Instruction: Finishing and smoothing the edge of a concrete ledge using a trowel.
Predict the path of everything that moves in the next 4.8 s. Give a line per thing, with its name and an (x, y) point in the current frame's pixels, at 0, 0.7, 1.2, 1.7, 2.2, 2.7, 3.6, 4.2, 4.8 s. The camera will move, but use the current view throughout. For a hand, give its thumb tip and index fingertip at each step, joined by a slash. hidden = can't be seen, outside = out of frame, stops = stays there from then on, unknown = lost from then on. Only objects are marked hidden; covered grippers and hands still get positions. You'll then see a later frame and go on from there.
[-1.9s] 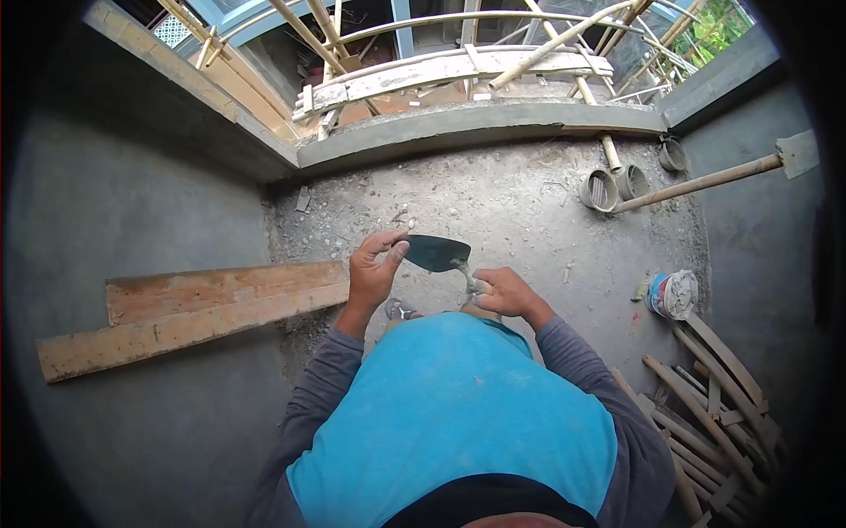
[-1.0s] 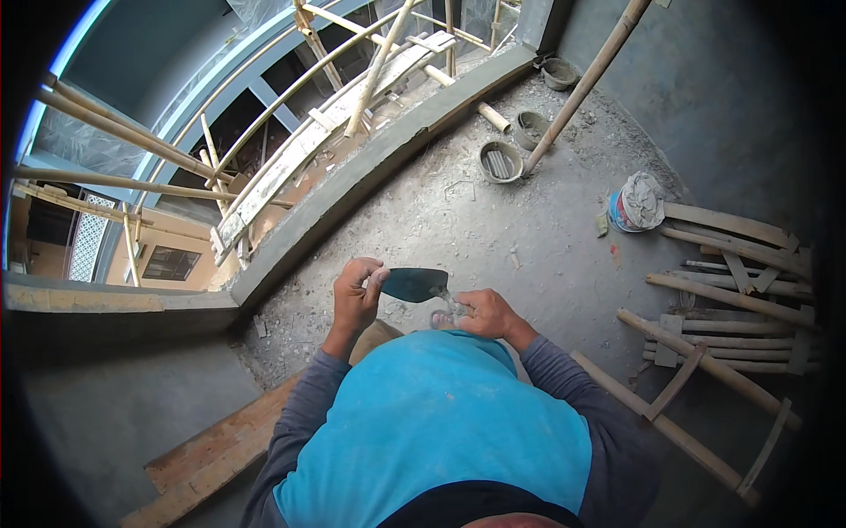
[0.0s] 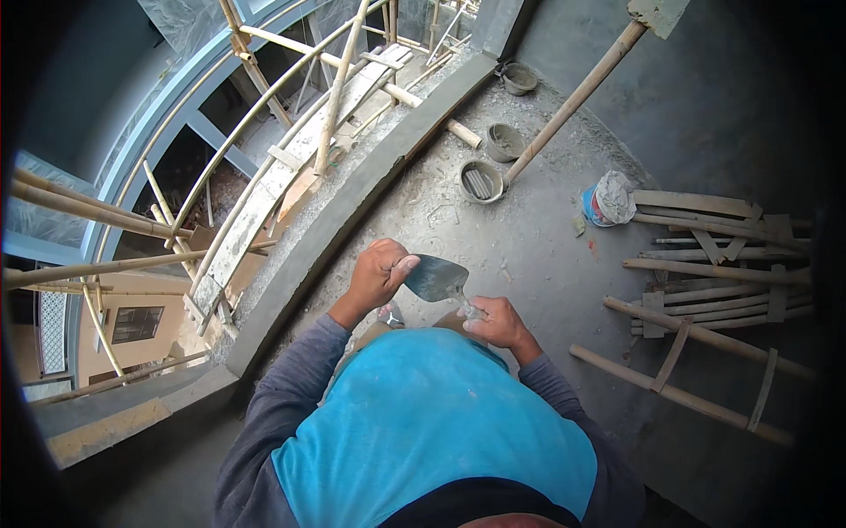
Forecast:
metal trowel with wooden handle: (444, 281) (469, 245) (434, 272) (438, 275) (440, 272) (441, 264) (452, 267) (441, 273) (457, 237)
left hand: (415, 258)/(407, 262) (389, 253)/(387, 253) (404, 273)/(407, 266) (399, 264)/(402, 257) (410, 283)/(410, 280) (411, 278)/(411, 275) (405, 270)/(401, 264) (409, 274)/(411, 268) (406, 273)/(403, 273)
right hand: (468, 322)/(465, 311) (479, 291)/(479, 280) (461, 306)/(460, 295) (461, 310)/(460, 299) (462, 310)/(460, 298) (460, 302)/(459, 293) (470, 302)/(471, 293) (472, 294)/(473, 282) (489, 251)/(486, 241)

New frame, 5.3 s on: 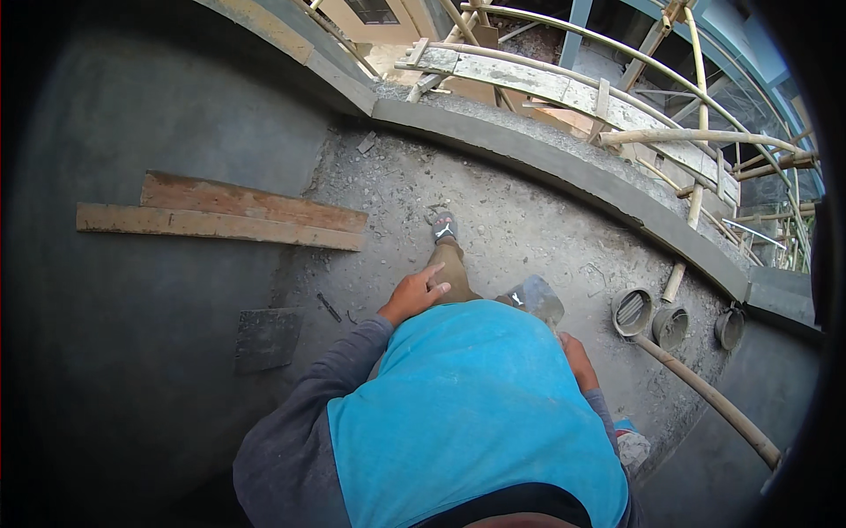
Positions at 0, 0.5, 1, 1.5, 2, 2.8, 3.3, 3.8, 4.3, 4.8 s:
metal trowel with wooden handle: (545, 306) (527, 289) (505, 277) (503, 193) (503, 176) (504, 159) (499, 164) (501, 156) (496, 164) (482, 156)
left hand: (445, 286)/(440, 264) (428, 242)/(423, 231) (415, 261)/(405, 270) (478, 226)/(487, 217) (504, 220)/(506, 218) stops
right hand: (547, 346)/(554, 334) (514, 322)/(525, 321) (503, 306)/(508, 301) (509, 207)/(515, 204) (499, 188)/(505, 187) (494, 171)/(499, 171) (498, 178)/(505, 177) (491, 168)/(496, 167) (494, 179)/(500, 177) (483, 172)/(488, 169)

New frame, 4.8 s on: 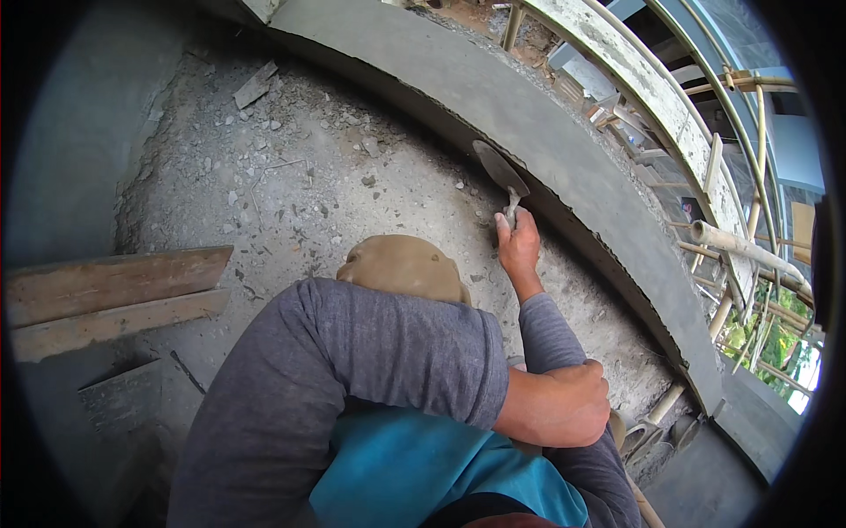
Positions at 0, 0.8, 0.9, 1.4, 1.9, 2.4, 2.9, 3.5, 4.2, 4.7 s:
metal trowel with wooden handle: (506, 177) (454, 120) (451, 113) (435, 137) (436, 147) (548, 252) (586, 243) (551, 217) (518, 217) (589, 313)
left hand: (566, 420)/(571, 408) (622, 433)/(624, 416) (624, 433)/(624, 416) (629, 425)/(622, 412) (630, 424)/(625, 412) (584, 452)/(594, 439) (582, 443)/(584, 436) (584, 437)/(583, 430) (584, 439)/(583, 433) (569, 414)/(579, 404)
right hand: (499, 213)/(510, 209) (442, 167)/(455, 157) (439, 161)/(451, 151) (440, 182)/(449, 173) (448, 191)/(458, 178) (533, 270)/(545, 274) (565, 251)/(566, 252) (540, 238)/(549, 241) (526, 242)/(537, 245) (609, 346)/(616, 339)

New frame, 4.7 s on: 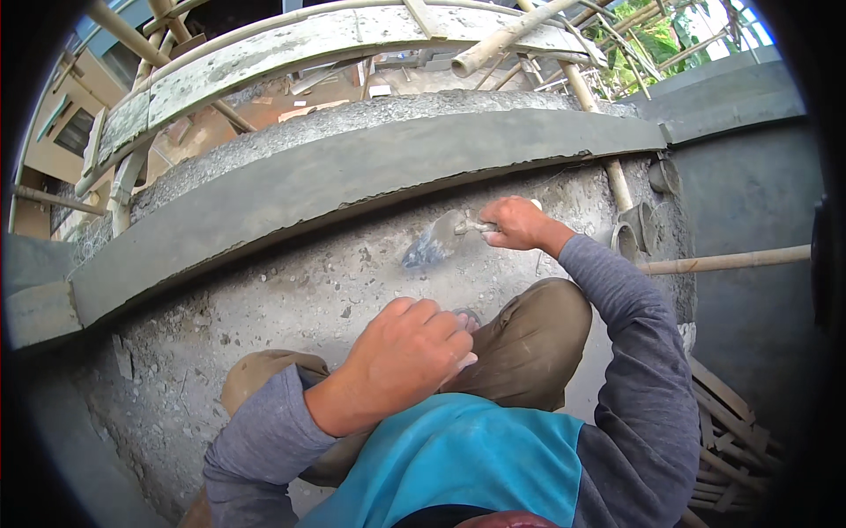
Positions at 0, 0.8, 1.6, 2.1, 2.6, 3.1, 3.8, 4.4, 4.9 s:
metal trowel with wooden handle: (443, 238) (461, 284) (460, 279) (483, 273) (533, 170) (527, 170) (542, 172) (491, 251) (590, 104)
left hand: (462, 359)/(458, 345) (327, 247)/(275, 191) (340, 191)/(284, 158) (464, 232)/(479, 218) (296, 252)/(291, 232) (283, 254)/(273, 233) (287, 255)/(278, 233) (348, 278)/(333, 269) (383, 262)/(375, 230)
right hand: (488, 237)/(490, 223) (466, 267)/(463, 267) (463, 276)/(460, 274) (476, 310)/(466, 302) (516, 184)/(507, 187) (513, 180)/(501, 179) (532, 177)/(518, 174) (483, 283)/(487, 283) (587, 140)/(567, 126)

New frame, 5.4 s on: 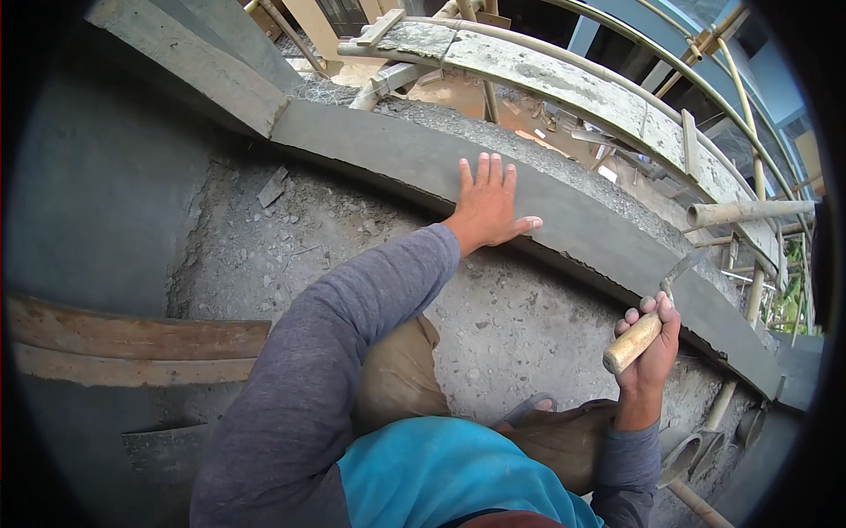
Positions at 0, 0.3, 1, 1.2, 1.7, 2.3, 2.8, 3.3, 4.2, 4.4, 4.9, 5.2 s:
metal trowel with wooden handle: (670, 280) (704, 282) (677, 297) (659, 291) (643, 282) (636, 279) (626, 277) (625, 278) (633, 293) (627, 289) (634, 293) (627, 289)
left hand: (535, 218)/(508, 162) (525, 217)/(497, 161) (581, 312)/(598, 297) (555, 266)/(573, 238) (524, 246)/(533, 195) (541, 222)/(546, 215) (547, 232)/(540, 226) (548, 228)/(558, 226) (569, 266)/(567, 254) (570, 268)/(553, 253) (573, 273)/(569, 256) (574, 270)/(564, 257)
right hand: (666, 295)/(658, 291) (696, 299)/(687, 292) (651, 325)/(646, 311) (633, 327)/(616, 315) (612, 311)/(599, 303) (604, 300)/(594, 297) (597, 294)/(587, 294) (598, 295)/(586, 295) (613, 310)/(601, 307) (609, 310)/(597, 309) (627, 309)/(614, 318) (622, 305)/(610, 311)

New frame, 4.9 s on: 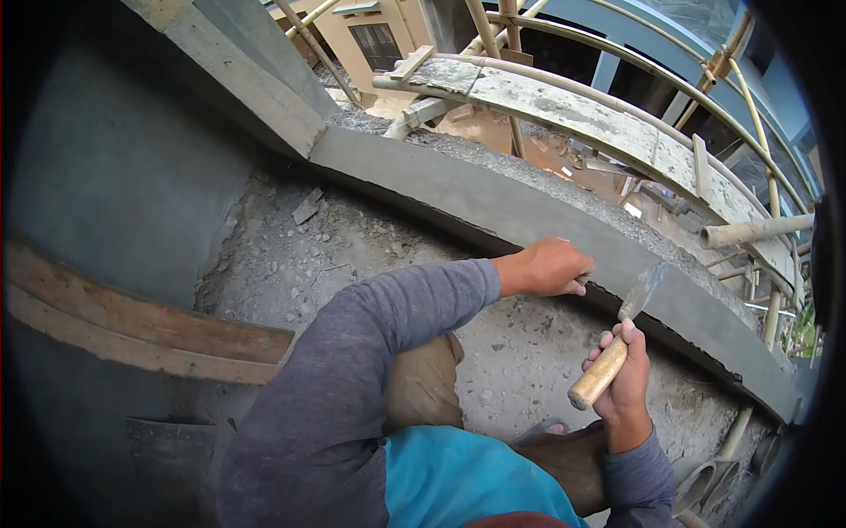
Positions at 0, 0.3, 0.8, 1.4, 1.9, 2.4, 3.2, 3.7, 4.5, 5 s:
metal trowel with wooden handle: (634, 302) (628, 299) (624, 300) (625, 297) (622, 296) (619, 296) (618, 296) (618, 298) (635, 298) (691, 258)
right hand: (628, 318)/(616, 327) (624, 314)/(612, 321) (623, 312)/(610, 317) (620, 318)/(611, 319) (617, 320)/(608, 315) (618, 316)/(606, 310) (618, 319)/(605, 310) (618, 317)/(604, 310) (623, 316)/(613, 316) (634, 306)/(647, 290)

